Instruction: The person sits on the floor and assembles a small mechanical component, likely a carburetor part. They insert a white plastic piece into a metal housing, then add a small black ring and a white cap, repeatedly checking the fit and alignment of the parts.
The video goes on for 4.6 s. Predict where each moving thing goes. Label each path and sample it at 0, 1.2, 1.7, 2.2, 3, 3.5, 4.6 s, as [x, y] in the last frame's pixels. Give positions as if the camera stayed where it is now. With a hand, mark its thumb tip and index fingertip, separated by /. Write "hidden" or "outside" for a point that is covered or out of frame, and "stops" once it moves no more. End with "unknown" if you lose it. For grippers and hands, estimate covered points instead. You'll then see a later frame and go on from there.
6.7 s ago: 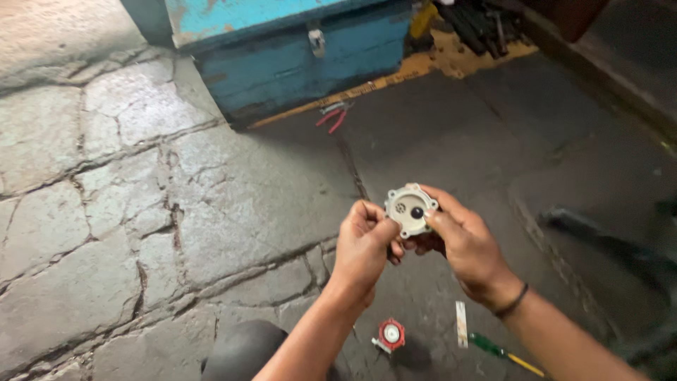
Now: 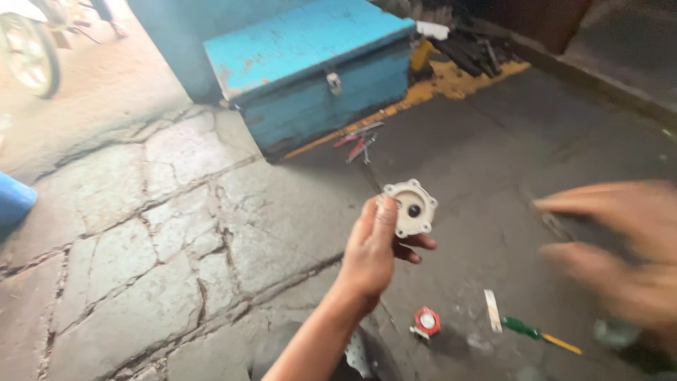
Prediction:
round metal housing: [407, 208] [440, 204] [438, 212] [438, 218] [439, 228] [440, 231] [374, 206]
white plastic valve disc: [409, 208] [440, 205] [438, 213] [439, 219] [440, 227] [441, 231] [374, 204]
left hand: [389, 200]/[410, 200] [417, 186]/[441, 199] [418, 194]/[438, 206] [423, 208]/[437, 213] [431, 232]/[442, 221] [434, 236]/[440, 221] [380, 206]/[386, 205]

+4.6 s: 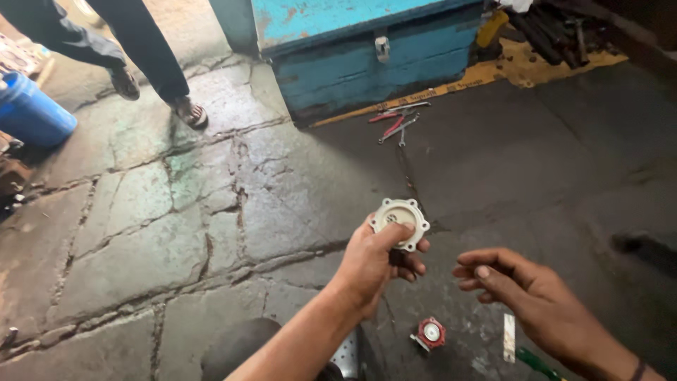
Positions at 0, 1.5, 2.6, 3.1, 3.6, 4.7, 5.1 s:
round metal housing: [399, 224] [376, 260] [351, 236] [359, 239] [372, 240] [402, 237] [408, 237]
white plastic valve disc: [399, 222] [377, 257] [352, 235] [360, 236] [372, 241] [403, 237] [408, 238]
green and yellow screwdriver: [546, 368] [546, 368] [548, 361] [530, 374] outside stops
flat metal strip: [509, 338] [509, 338] [509, 338] [509, 347] [505, 364] hidden hidden
left hand: [405, 226]/[413, 225] [379, 262]/[393, 254] [357, 239]/[368, 239] [365, 244]/[371, 235] [360, 224]/[381, 233] [384, 217]/[410, 223] [382, 214]/[412, 228]
right hand: [482, 269]/[465, 261] outside [542, 365]/[552, 353] [510, 364]/[531, 357] [523, 314]/[526, 305] [420, 233]/[394, 218] [429, 236]/[404, 218]

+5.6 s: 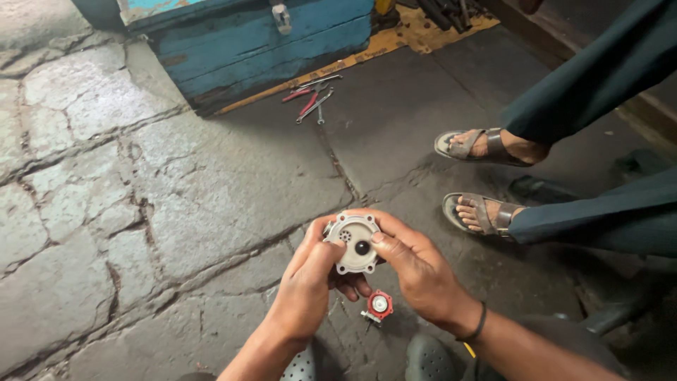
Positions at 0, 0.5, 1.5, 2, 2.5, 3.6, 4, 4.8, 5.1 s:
round metal housing: [353, 242] [358, 250] [355, 262] [363, 265] [361, 255] [360, 246] [357, 238] [369, 232] [354, 232]
white plastic valve disc: [354, 243] [359, 250] hidden hidden hidden [361, 256] [357, 242] [368, 236] [354, 232]
left hand: [337, 245]/[355, 226] [351, 263]/[359, 229] [353, 290]/[330, 222] [353, 294]/[346, 225] [356, 280]/[345, 224] [349, 266]/[347, 219] [350, 256]/[352, 224] [347, 250]/[352, 228] [329, 232]/[345, 232]
right hand: [380, 238]/[348, 223] [379, 241]/[351, 225] [371, 271]/[357, 231] [376, 273]/[363, 234] [376, 264]/[364, 227] [373, 257]/[363, 225] [370, 243]/[356, 228] [365, 246]/[359, 224] [375, 246]/[356, 217]

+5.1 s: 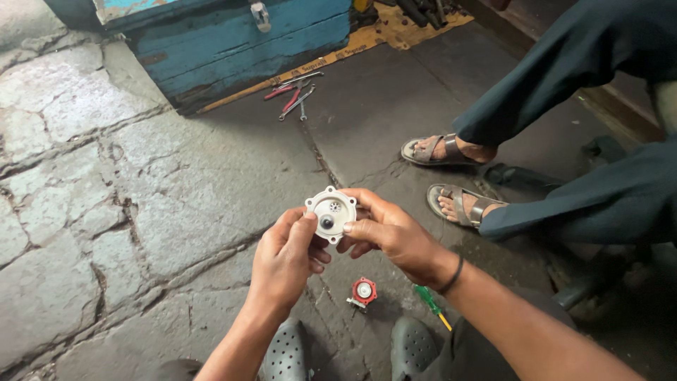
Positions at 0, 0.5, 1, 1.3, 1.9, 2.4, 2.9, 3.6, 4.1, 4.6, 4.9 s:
round metal housing: [331, 215] [339, 215] [341, 213] [341, 214] [342, 215] [344, 213] [338, 216] [342, 216] [336, 219] [335, 225] [332, 241]
white plastic valve disc: [331, 215] [339, 216] [341, 213] [341, 214] [342, 216] [344, 214] [338, 217] [342, 217] [336, 220] [335, 225] [333, 242]
left hand: [308, 216]/[323, 216] [321, 217]/[333, 205] [325, 213]/[334, 204] [321, 219]/[337, 204] [329, 229]/[332, 204] [332, 228]/[329, 198] [325, 234]/[324, 201] [337, 234]/[335, 204] [329, 236]/[328, 201] [339, 243]/[333, 210] [327, 231]/[335, 215]
right hand: [350, 226]/[333, 201] [358, 225]/[340, 199] [356, 219]/[341, 207] [363, 218]/[345, 203] [362, 232]/[341, 202] [360, 229]/[340, 198] [351, 237]/[335, 204] [355, 232]/[341, 207] [352, 236]/[336, 204] [361, 224]/[339, 209] [355, 233]/[332, 218]

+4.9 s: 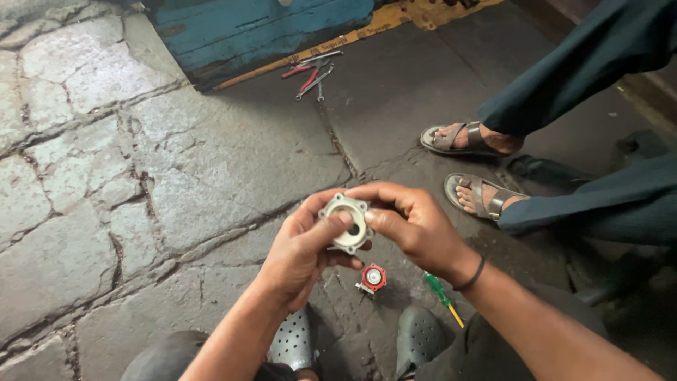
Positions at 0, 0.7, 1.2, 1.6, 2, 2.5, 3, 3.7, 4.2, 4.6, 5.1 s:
round metal housing: [346, 222] [332, 219] [331, 215] [328, 212] [322, 214] [326, 225] [343, 222] [343, 224] [337, 220] [335, 216] [328, 215]
white plastic valve disc: [347, 223] [336, 218] [334, 216] [331, 213] [386, 210] [402, 198] [394, 205] [379, 210] [373, 205] [375, 193] [385, 194]
left hand: [342, 212]/[351, 197] [310, 191]/[335, 190] [317, 190]/[329, 184] [309, 187]/[324, 181] [295, 187]/[319, 185] [310, 192]/[326, 198] [374, 219]/[370, 198] [366, 224]/[358, 202] [364, 215]/[355, 199] [358, 205]/[351, 197] [309, 176]/[329, 185]
right hand: [370, 216]/[347, 199] [346, 205]/[350, 190] [343, 197]/[352, 190] [349, 199]/[357, 195] [389, 193]/[399, 182] [396, 193]/[388, 176] [389, 199]/[386, 183] [377, 197]/[371, 190] [380, 189]/[367, 184] [381, 186]/[363, 177] [406, 175]/[375, 170]

